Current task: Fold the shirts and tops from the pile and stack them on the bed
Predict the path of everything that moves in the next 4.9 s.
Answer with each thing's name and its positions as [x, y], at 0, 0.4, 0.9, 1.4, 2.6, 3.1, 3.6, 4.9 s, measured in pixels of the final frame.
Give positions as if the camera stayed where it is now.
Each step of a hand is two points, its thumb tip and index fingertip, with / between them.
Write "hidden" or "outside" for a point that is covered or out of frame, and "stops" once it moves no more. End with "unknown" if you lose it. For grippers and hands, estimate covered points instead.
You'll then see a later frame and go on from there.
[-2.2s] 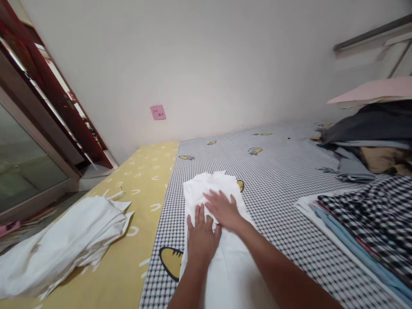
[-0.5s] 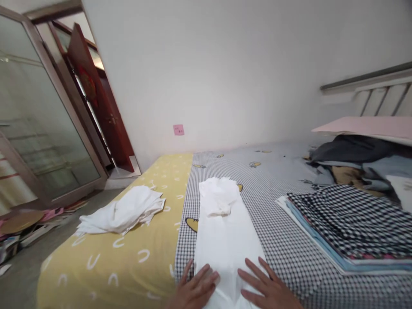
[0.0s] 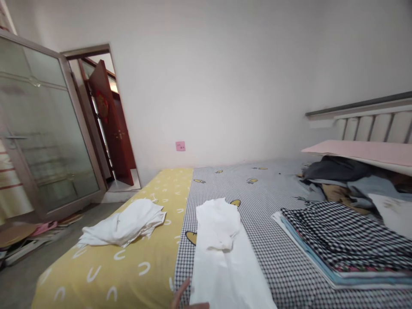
white button-up shirt: [225, 259] [224, 264] [223, 270] [226, 274] [229, 280] [230, 268] [230, 273] [251, 238]

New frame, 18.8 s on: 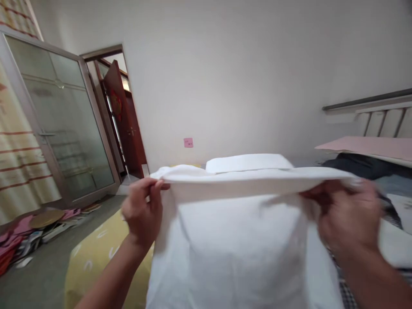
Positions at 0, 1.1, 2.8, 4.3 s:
white short-sleeved collared shirt: [241, 240] [231, 241] [223, 250] [223, 250]
left hand: [156, 181]/[154, 180] [178, 248]/[177, 254] [165, 253]/[164, 249] [202, 216]/[200, 209]
right hand: [316, 178]/[327, 180] [271, 243]/[271, 240] [275, 252]/[272, 250] [237, 220]/[235, 212]

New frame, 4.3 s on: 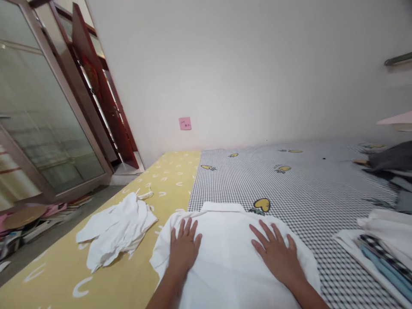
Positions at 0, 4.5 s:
white short-sleeved collared shirt: [229, 270] outside
right hand: [255, 242]/[251, 228] outside

